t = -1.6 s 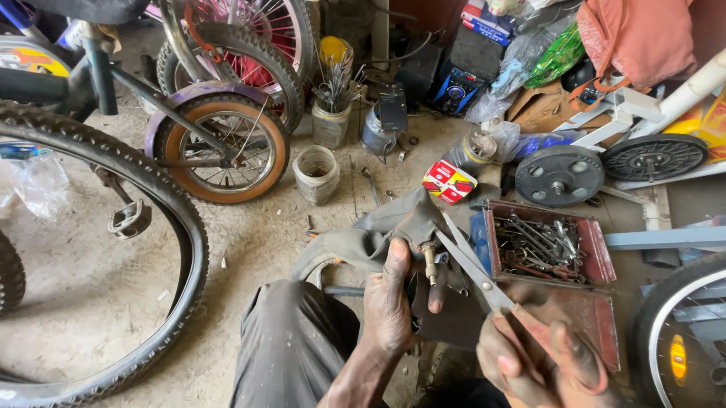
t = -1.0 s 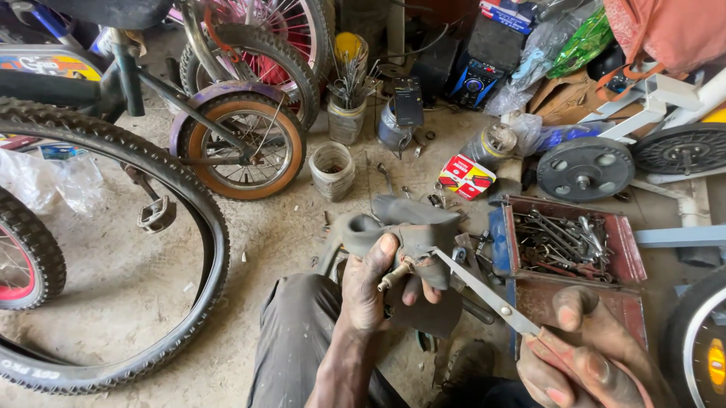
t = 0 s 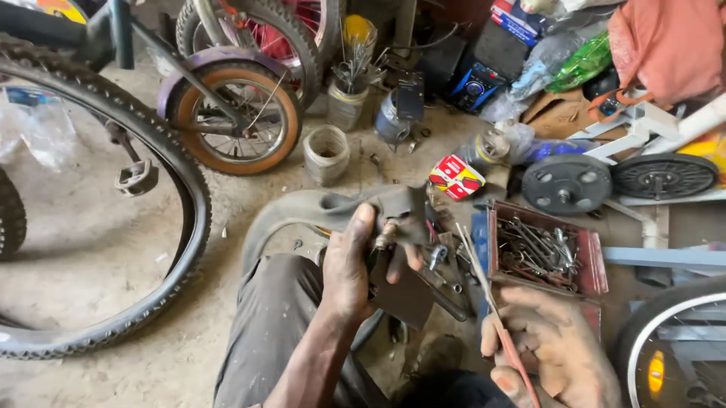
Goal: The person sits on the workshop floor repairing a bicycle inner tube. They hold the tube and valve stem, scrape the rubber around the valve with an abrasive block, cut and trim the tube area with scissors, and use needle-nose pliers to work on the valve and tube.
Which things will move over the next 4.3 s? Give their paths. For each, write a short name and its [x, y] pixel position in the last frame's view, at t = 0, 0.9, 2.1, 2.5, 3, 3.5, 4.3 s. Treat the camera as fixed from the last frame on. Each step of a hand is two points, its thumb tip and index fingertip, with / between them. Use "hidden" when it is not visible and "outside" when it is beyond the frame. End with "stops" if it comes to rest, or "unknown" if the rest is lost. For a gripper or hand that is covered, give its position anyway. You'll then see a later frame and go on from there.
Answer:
gray bicycle inner tube: [369, 210] [385, 222] [407, 221] [419, 226] [422, 228] [410, 227] [395, 196]
red-handled scissors: [490, 300] [485, 274] [509, 278] [539, 286] [528, 277] [460, 279] [535, 241]
dark abrasive sandpaper piece: [404, 292] hidden [432, 289] [437, 318] [440, 323] [436, 336] [409, 268]
left hand: [363, 209]/[404, 226] [452, 261]/[433, 241] [435, 238]/[432, 248] [425, 243]/[431, 255] [424, 239]/[433, 251] [417, 233]/[420, 253] [407, 216]/[415, 215]
right hand: [507, 370]/[513, 306] [474, 326]/[475, 280] [491, 320]/[470, 269] [493, 337]/[480, 288] [489, 348]/[482, 292] [491, 366]/[476, 305] [543, 297]/[531, 262]

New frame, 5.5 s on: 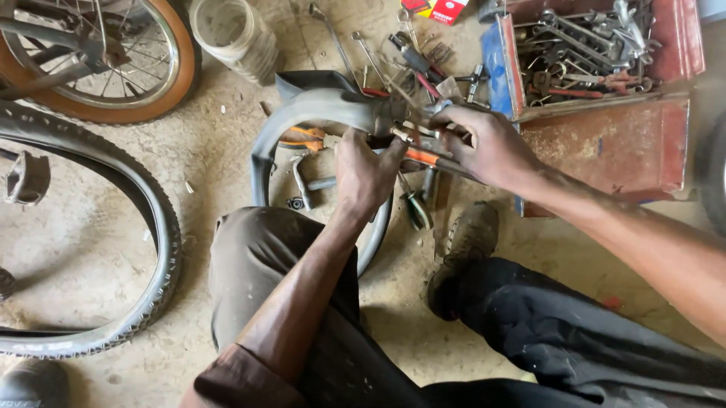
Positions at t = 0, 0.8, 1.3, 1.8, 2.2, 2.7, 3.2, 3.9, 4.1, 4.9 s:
gray bicycle inner tube: [352, 110] [303, 87] [250, 89] [309, 152] [309, 150] [326, 155] [313, 170] [318, 183] [323, 180] [287, 187]
red-handled scissors: [431, 133] [391, 136] hidden hidden hidden hidden hidden hidden hidden hidden
dark abrasive sandpaper piece: hidden hidden [347, 224] [377, 290] [360, 291] [369, 286] [372, 269] [387, 287] [386, 293] [331, 326]
green-handled needle-nose pliers: [412, 202] [411, 189] [489, 123] [366, 390] [384, 328] [364, 336] [399, 327] [423, 352] [417, 354] [420, 333]
left hand: [401, 144]/[393, 142] [350, 105]/[357, 121] [276, 85]/[314, 110] [348, 163]/[388, 187] [349, 170]/[378, 185] [364, 181]/[394, 166] [359, 191]/[367, 162] [364, 220]/[370, 191] [365, 224]/[375, 195] [377, 327]/[379, 165]
right hand: [446, 140]/[434, 129] [409, 201]/[424, 192] [509, 156]/[513, 166] [442, 399]/[428, 389] [449, 349]/[431, 368] [434, 330]/[435, 364] [457, 328]/[428, 357] [498, 356]/[446, 367] [480, 361]/[428, 349] [488, 331]/[441, 350]

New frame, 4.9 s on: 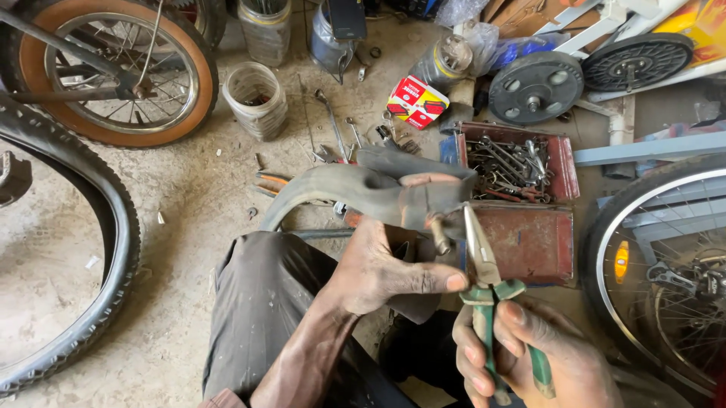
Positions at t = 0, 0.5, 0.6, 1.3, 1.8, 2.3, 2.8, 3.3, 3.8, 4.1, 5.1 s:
gray bicycle inner tube: [397, 198] [393, 189] [394, 188] [394, 188] [397, 193] [390, 196] [403, 215] [396, 201] [393, 191] [390, 189] [398, 194]
dark abrasive sandpaper piece: [417, 297] [422, 292] [422, 290] [415, 275] [415, 270] [423, 274] [421, 282] [419, 292] [411, 292] [409, 294] [418, 286]
green-handled needle-nose pliers: [490, 290] [480, 291] [479, 291] [473, 296] [467, 290] [492, 297] [517, 299] [502, 307] [496, 300] [485, 303] [513, 279]
left hand: [461, 288]/[458, 193] [425, 210]/[434, 218] [424, 210]/[437, 213] [430, 221]/[419, 226] [433, 228]/[428, 221] [427, 228]/[426, 225] [444, 265]/[423, 257] [432, 250]/[434, 243] [425, 229]/[432, 237] [420, 223]/[439, 222] [441, 237]/[443, 225]
right hand: [513, 306]/[474, 331] [518, 317]/[517, 353] [515, 315]/[516, 352] [499, 331]/[497, 359] [489, 321]/[458, 331] [522, 320]/[486, 333] [546, 323]/[491, 331] [533, 323]/[539, 362] [532, 319]/[534, 359] [529, 358]/[481, 357] [529, 327]/[512, 339]

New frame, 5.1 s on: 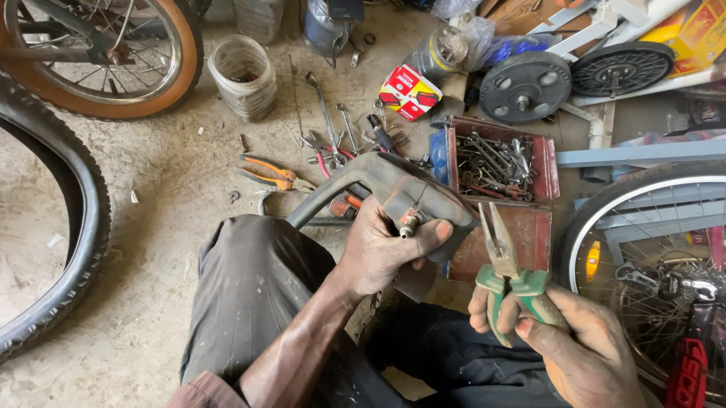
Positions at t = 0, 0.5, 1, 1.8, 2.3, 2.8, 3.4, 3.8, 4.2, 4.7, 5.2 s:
gray bicycle inner tube: [403, 187] [408, 189] [452, 217] [455, 215] [453, 219] [452, 223] [450, 217] [454, 220] [454, 215] stops
dark abrasive sandpaper piece: [417, 281] [425, 277] [443, 302] [435, 320] [419, 315] [414, 317] [421, 316] [418, 317] [420, 312] [425, 315] [444, 320]
green-handled needle-nose pliers: [510, 279] [541, 270] [538, 237] [550, 221] [534, 214] [522, 216] [534, 225] [541, 222] [533, 217] [533, 220] [538, 221]
left hand: [444, 233]/[446, 221] [453, 234]/[467, 214] [490, 279]/[515, 218] [483, 261]/[485, 258] [481, 272]/[478, 266] [479, 278]/[482, 274] [482, 272]/[476, 273] [482, 276]/[485, 272] [474, 273]/[474, 271] [486, 277]/[473, 274] [484, 274]/[489, 264]
right hand: [524, 325]/[506, 337] [544, 321]/[526, 321] [522, 270]/[527, 237] [530, 260]/[524, 243] [515, 251]/[511, 240] [514, 259]/[507, 247] [506, 262]/[509, 245] [520, 268]/[522, 237] [527, 266]/[517, 250] [510, 271]/[510, 256] [500, 260]/[507, 253]

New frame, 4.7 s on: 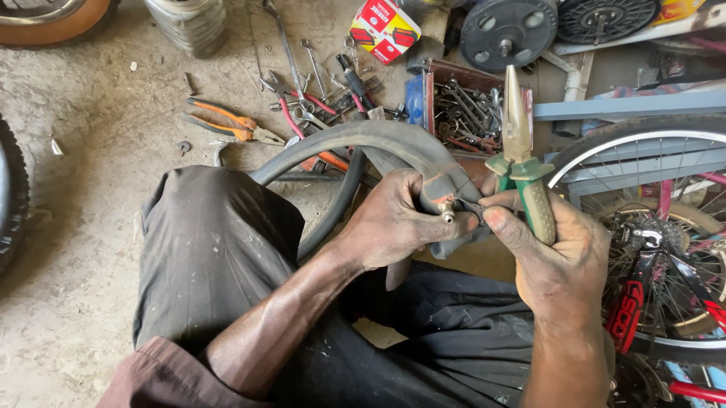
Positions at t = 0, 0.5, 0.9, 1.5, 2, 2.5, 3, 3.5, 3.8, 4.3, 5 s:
gray bicycle inner tube: [431, 161] [430, 158] [426, 159] [360, 116] [368, 117] [377, 116] [376, 130] [360, 119] [366, 118] [366, 119] [362, 124]
dark abrasive sandpaper piece: [397, 272] [417, 276] [421, 275] [389, 228] hidden hidden hidden hidden hidden hidden [355, 232]
green-handled needle-nose pliers: [520, 167] [526, 167] [543, 172] [477, 230] [473, 226] [476, 226] [549, 202] [458, 242] [460, 238] [459, 231] [464, 232]
left hand: [464, 229]/[451, 227] [461, 226]/[467, 216] [461, 225]/[470, 214] [410, 155]/[415, 145] [410, 168]/[412, 167] [412, 178]/[405, 165] [415, 211]/[420, 188] [398, 163]/[405, 156] [401, 167]/[407, 163] [401, 175]/[405, 162] [407, 177]/[412, 165]
right hand: [491, 223]/[491, 207] [481, 211]/[488, 203] [488, 206]/[493, 200] [504, 283]/[472, 284] [509, 268]/[478, 286] [517, 257]/[467, 237] [577, 237]/[570, 223] [497, 283]/[467, 293] [498, 277]/[466, 287] [495, 268]/[464, 280] [510, 250]/[495, 281]

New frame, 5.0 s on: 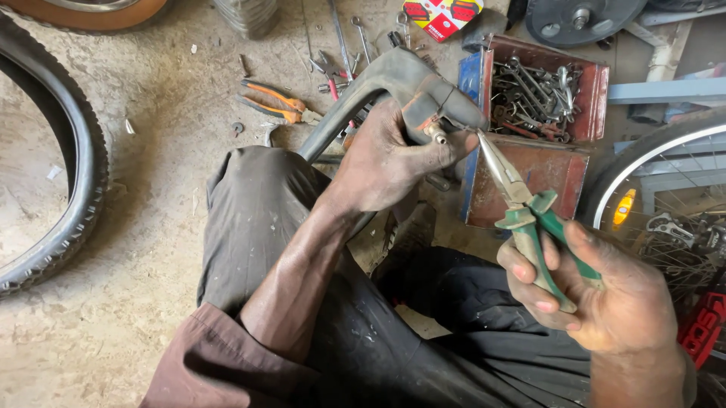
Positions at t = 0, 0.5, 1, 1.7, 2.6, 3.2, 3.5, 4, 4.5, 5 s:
gray bicycle inner tube: [417, 88] [419, 91] [423, 113] [414, 103] [420, 105] [426, 106] [425, 107] [423, 104] [411, 95] [451, 115]
dark abrasive sandpaper piece: [405, 204] [410, 214] [415, 224] [415, 228] [404, 226] [423, 227] [431, 224] [442, 221] [441, 209] [456, 239]
green-handled needle-nose pliers: [525, 209] [518, 205] [698, 181] [574, 156] [549, 166] [558, 157] [560, 155] [565, 158] [580, 153] [573, 111]
left hand: [465, 146]/[471, 133] [458, 161]/[467, 140] [460, 180]/[472, 166] [462, 157]/[471, 149] [456, 169]/[461, 156] [455, 174]/[460, 149] [454, 173]/[462, 147] [466, 164]/[475, 143] [452, 139]/[460, 135] [482, 168]/[499, 149]
right hand: [580, 230]/[558, 263] [567, 234]/[541, 264] [696, 251]/[657, 244] [593, 185]/[585, 160] [584, 171]/[580, 176] [597, 157]/[587, 159] [595, 156]/[589, 161] [596, 165]/[590, 163] [582, 166]/[588, 154] [534, 168]/[531, 155]

